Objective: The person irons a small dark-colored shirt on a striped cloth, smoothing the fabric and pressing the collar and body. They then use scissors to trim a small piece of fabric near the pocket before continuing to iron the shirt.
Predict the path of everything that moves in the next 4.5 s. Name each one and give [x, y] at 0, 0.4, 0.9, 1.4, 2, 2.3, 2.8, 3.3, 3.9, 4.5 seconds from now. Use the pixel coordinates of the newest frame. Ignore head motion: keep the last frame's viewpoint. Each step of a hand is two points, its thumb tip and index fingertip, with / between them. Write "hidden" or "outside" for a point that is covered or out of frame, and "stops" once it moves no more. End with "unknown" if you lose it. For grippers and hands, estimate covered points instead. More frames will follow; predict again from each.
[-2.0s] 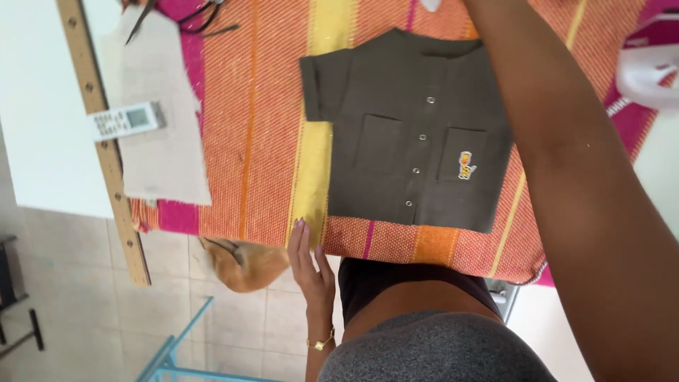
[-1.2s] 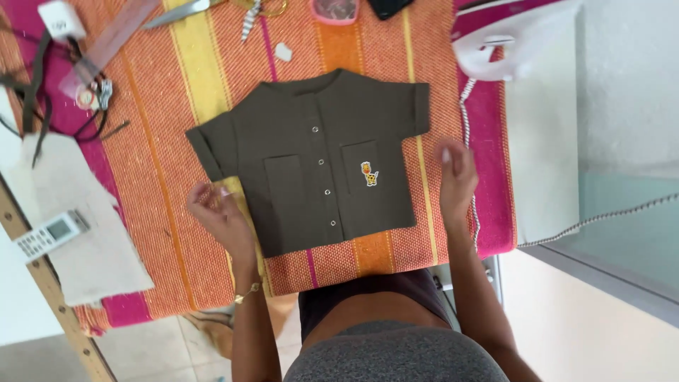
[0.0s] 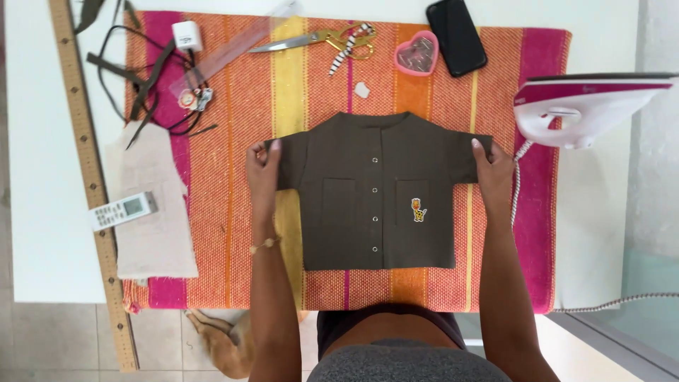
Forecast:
small dark olive shirt: [377, 191] [387, 164] stops
white and magenta iron: [584, 109] [584, 109] [584, 109] [584, 109] [546, 115] [548, 117] [544, 117] [583, 13] [574, 67] [553, 70]
left hand: [269, 146]/[262, 144] [291, 119]/[266, 98] [381, 158]/[376, 129] [377, 159]/[373, 130] [379, 155]/[375, 126] [380, 156]/[375, 127] [378, 158]/[372, 129] [375, 156]/[371, 128] [376, 158]/[370, 131] [318, 305]/[320, 290]
right hand: [478, 143]/[477, 153] [496, 127]/[522, 111] [411, 159]/[426, 130] [531, 142]/[570, 141] [565, 96]/[571, 102] [566, 99]/[579, 96] [549, 92]/[566, 90] [584, 42]/[620, 32] [563, 84]/[605, 84] [409, 213]/[404, 208]

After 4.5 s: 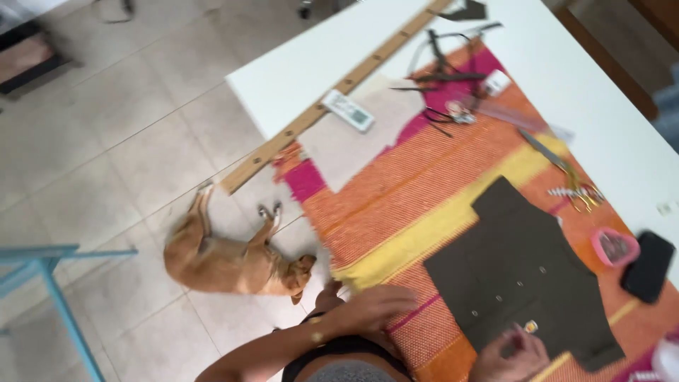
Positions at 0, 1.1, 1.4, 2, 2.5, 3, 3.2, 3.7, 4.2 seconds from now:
long dark olive fabric strip: hidden outside outside outside outside [407, 370] [480, 337] [493, 305] [481, 304]
left hand: [398, 311]/[415, 305] outside outside outside outside [349, 319]/[345, 291] [423, 266]/[426, 238] [427, 236]/[418, 212] [427, 243]/[427, 235]
right hand: [516, 334]/[517, 327] [270, 303]/[271, 289] unknown

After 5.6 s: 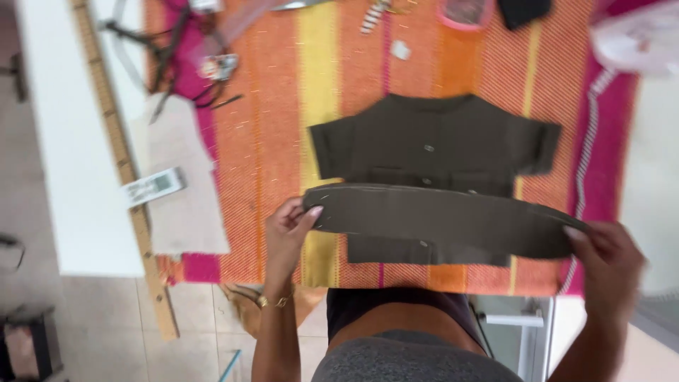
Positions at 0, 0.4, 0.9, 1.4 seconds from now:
long dark olive fabric strip: [443, 218] [429, 210] [437, 211] [441, 220]
right hand: [569, 232]/[582, 230] [530, 213]/[538, 208] [540, 217]/[549, 203] [581, 225]/[594, 226]

